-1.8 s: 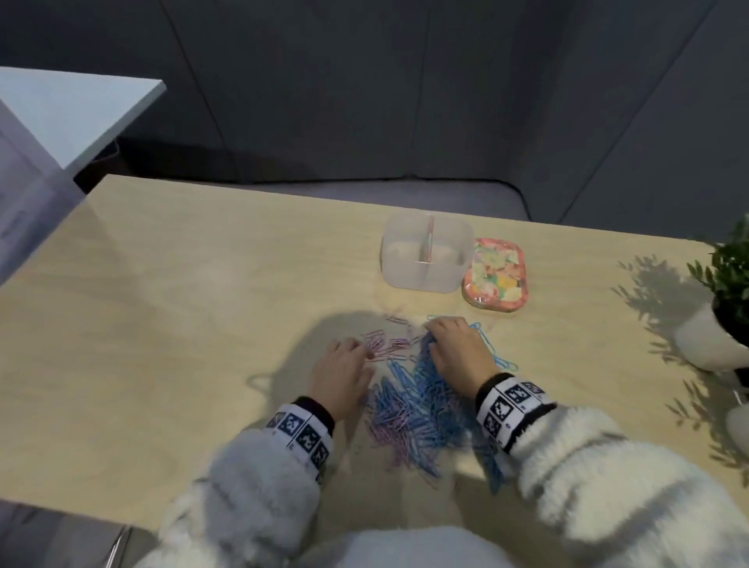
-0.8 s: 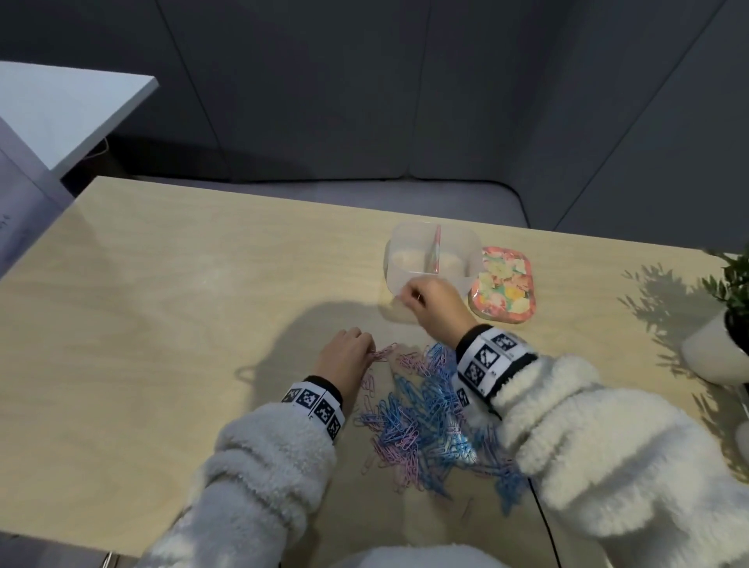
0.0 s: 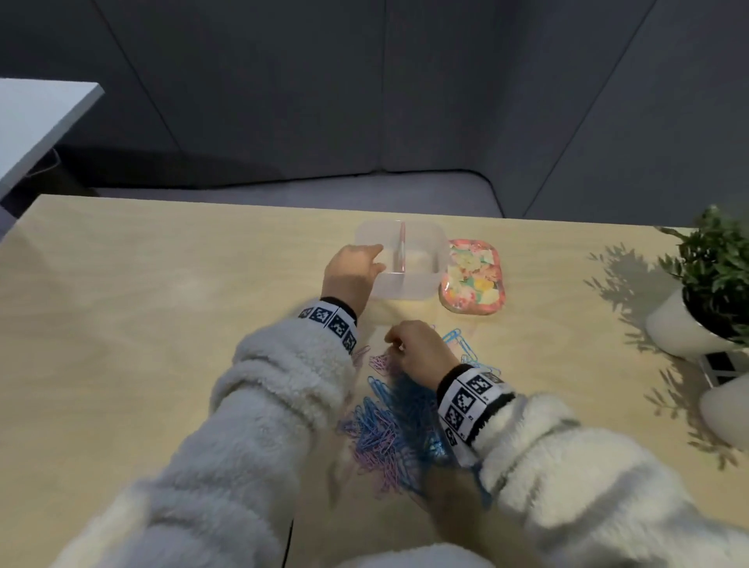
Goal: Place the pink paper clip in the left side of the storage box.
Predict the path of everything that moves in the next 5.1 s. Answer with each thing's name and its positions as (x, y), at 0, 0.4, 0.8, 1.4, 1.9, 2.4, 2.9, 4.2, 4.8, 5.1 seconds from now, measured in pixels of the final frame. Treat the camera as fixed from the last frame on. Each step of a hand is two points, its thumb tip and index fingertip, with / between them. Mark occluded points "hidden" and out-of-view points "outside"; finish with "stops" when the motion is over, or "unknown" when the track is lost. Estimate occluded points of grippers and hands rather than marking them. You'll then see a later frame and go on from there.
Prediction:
pile of blue and pink paper clips: (400, 425) (400, 425) (400, 425) (400, 425) (400, 425) (401, 433) (403, 442) (466, 433) stops
left hand: (379, 260)/(378, 250) (359, 358)/(353, 341) (351, 362)/(353, 355) (354, 333)/(351, 334) (383, 257)/(377, 269) (357, 388)/(329, 369) (347, 373)/(348, 374) (421, 337)/(427, 335) (430, 347)/(436, 337) (424, 352)/(428, 349)
right hand: (393, 346)/(388, 339) (376, 365)/(376, 360) (387, 363)/(382, 359) (391, 246)/(383, 244) (410, 304)/(396, 305) (380, 364)/(391, 354) (397, 393)/(391, 374) (462, 344)/(444, 342) (449, 352)/(451, 356) (457, 363)/(456, 365)

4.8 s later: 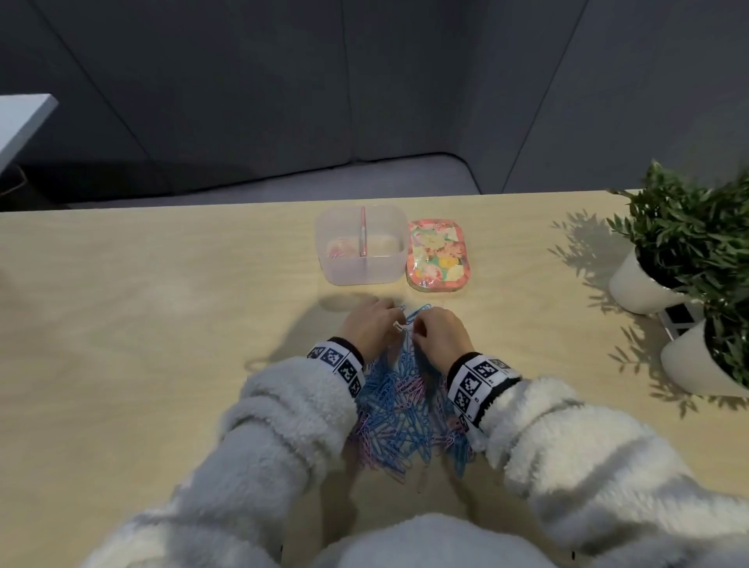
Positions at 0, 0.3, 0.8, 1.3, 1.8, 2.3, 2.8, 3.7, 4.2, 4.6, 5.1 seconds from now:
pile of blue and pink paper clips: (405, 408) (405, 408) (405, 408) (405, 408) (405, 408) (405, 408) (405, 408) (405, 408) (405, 408) (405, 408) (443, 391)
left hand: (398, 327)/(404, 316) (393, 332)/(398, 330) (382, 332)/(380, 329) (389, 316)/(390, 316) (390, 307)/(384, 306) (400, 302)/(393, 303) (420, 312)/(420, 317) (429, 331)/(429, 330) (425, 319)/(417, 323) (355, 228)/(355, 228) (444, 340)/(438, 334)
right hand: (418, 330)/(421, 334) (426, 341)/(425, 342) (352, 244)/(342, 245) (440, 313)/(439, 326) (429, 340)/(425, 342) (462, 292)/(455, 303) (453, 318)/(463, 327) (470, 338)/(467, 337) (486, 331)/(483, 333) (466, 327)/(470, 330) (482, 323)/(478, 323)

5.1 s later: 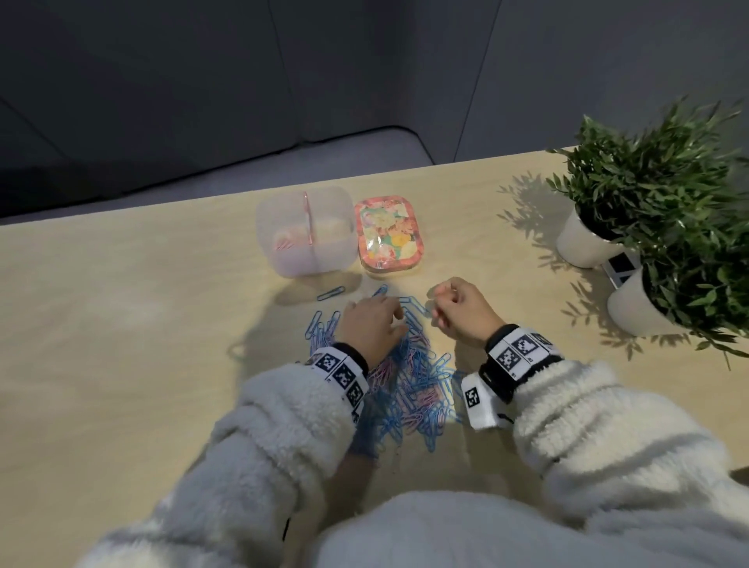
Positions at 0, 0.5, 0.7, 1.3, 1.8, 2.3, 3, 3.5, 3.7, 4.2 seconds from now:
pile of blue and pink paper clips: (396, 377) (397, 383) (404, 384) (329, 415) stops
left hand: (404, 320)/(397, 315) (401, 330)/(391, 328) (401, 335)/(391, 332) (355, 353)/(361, 350) (313, 340)/(312, 337) (297, 340)/(293, 335) (315, 345)/(313, 340) (312, 346)/(313, 340) (316, 339)/(314, 334) (288, 236)/(293, 240)
right hand: (439, 297)/(435, 298) (420, 331)/(422, 332) (428, 324)/(432, 331) (299, 206)/(284, 213) (317, 289)/(304, 295) (362, 313)/(354, 316) (344, 347)/(348, 344) (302, 231)/(299, 239) (302, 233)/(304, 238) (369, 321)/(360, 323)

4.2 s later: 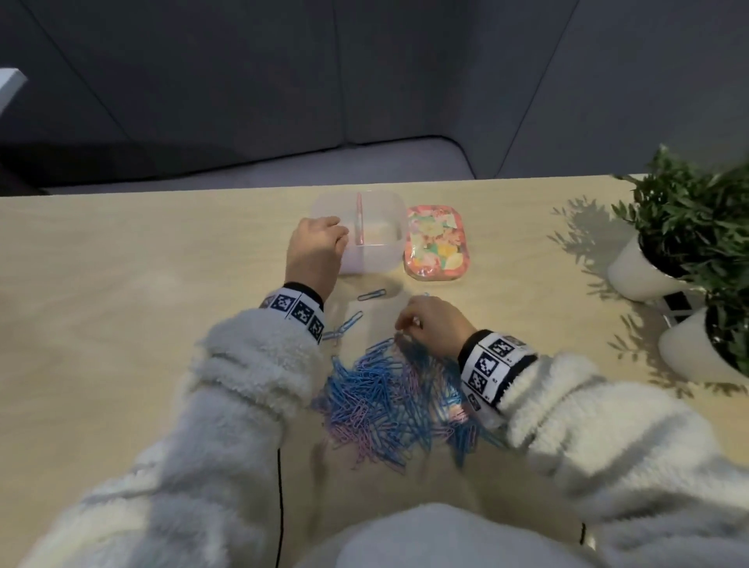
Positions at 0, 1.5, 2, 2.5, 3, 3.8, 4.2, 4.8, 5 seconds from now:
left hand: (342, 234)/(345, 239) (363, 360)/(352, 354) (326, 328)/(336, 336) (356, 338)/(356, 340) (320, 321)/(313, 325) (337, 330)/(328, 331) (334, 339)/(325, 344) (323, 230)/(319, 231) (337, 229)/(335, 221)
right hand: (409, 327)/(399, 328) (413, 327)/(407, 329) (425, 316)/(413, 316) (413, 345)/(410, 349) (394, 324)/(395, 328) (359, 317)/(349, 314) (355, 321)/(357, 321) (348, 227)/(330, 208) (366, 222)/(351, 207)

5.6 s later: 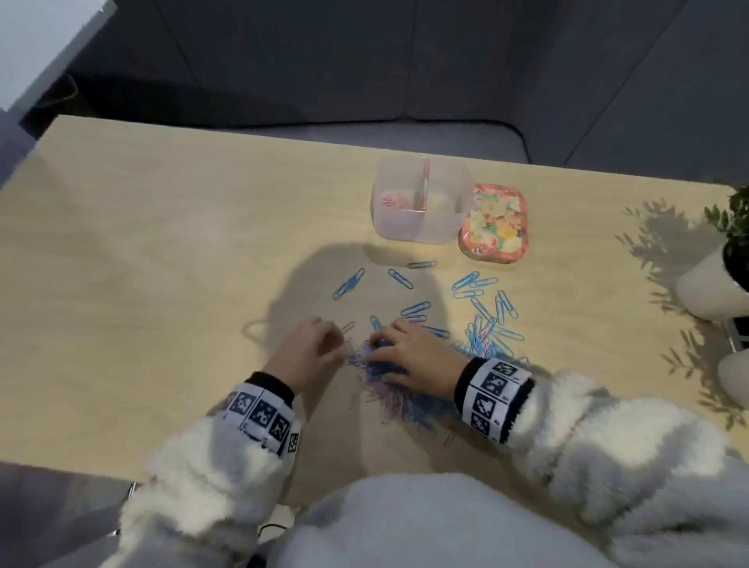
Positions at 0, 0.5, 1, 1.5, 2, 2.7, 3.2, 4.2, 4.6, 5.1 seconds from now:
pile of blue and pink paper clips: (427, 369) (445, 354) (440, 355) (440, 355) (440, 355) (440, 355) (440, 355) (440, 355) (433, 360) (441, 364)
small bunch of pink paper clips: hidden (363, 358) (364, 362) (407, 313) (367, 333) (366, 333) (412, 179) (398, 201) stops
left hand: (344, 351)/(341, 344) (343, 359)/(338, 360) (356, 391)/(350, 381) (332, 359)/(337, 355) (334, 324)/(335, 339) (341, 328)/(337, 336) (352, 273)/(353, 275) (351, 300)/(345, 297) (339, 344)/(336, 346) (370, 345)/(365, 342)
right hand: (383, 381)/(369, 360) (384, 395)/(396, 383) (381, 408)/(384, 398) (406, 317)/(400, 322) (373, 329)/(365, 336) (367, 334)/(381, 350) (417, 166)/(410, 174) (375, 325)/(374, 320) (392, 325)/(395, 324) (409, 337)/(409, 338)

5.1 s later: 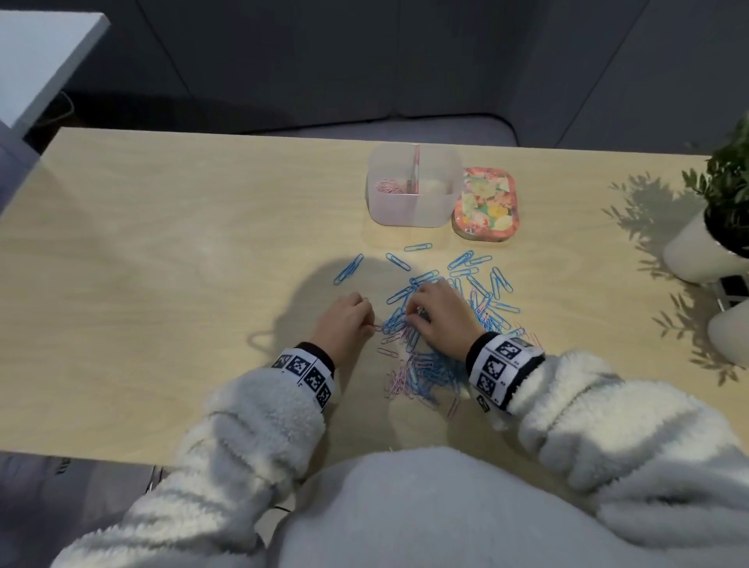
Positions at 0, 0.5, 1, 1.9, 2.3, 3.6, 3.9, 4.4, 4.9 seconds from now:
pile of blue and pink paper clips: (440, 333) (446, 327) (446, 327) (456, 328) (456, 321) stops
small bunch of pink paper clips: (399, 381) (399, 381) (399, 381) (399, 380) (407, 378) (395, 166) (396, 187) stops
left hand: (372, 326)/(367, 323) (367, 318)/(361, 319) (347, 281)/(352, 287) (376, 332)/(378, 342) (403, 391)/(382, 367) (377, 320)/(379, 321) (393, 221)/(393, 222) (391, 175)/(399, 163) (403, 328)/(402, 322)
right hand: (409, 315)/(409, 316) (401, 312)/(407, 320) (394, 335)/(398, 337) (406, 388)/(404, 365) (418, 380)/(411, 354) (403, 159)/(397, 173) (429, 163)/(418, 159) (452, 335)/(440, 336) (423, 396)/(429, 392)

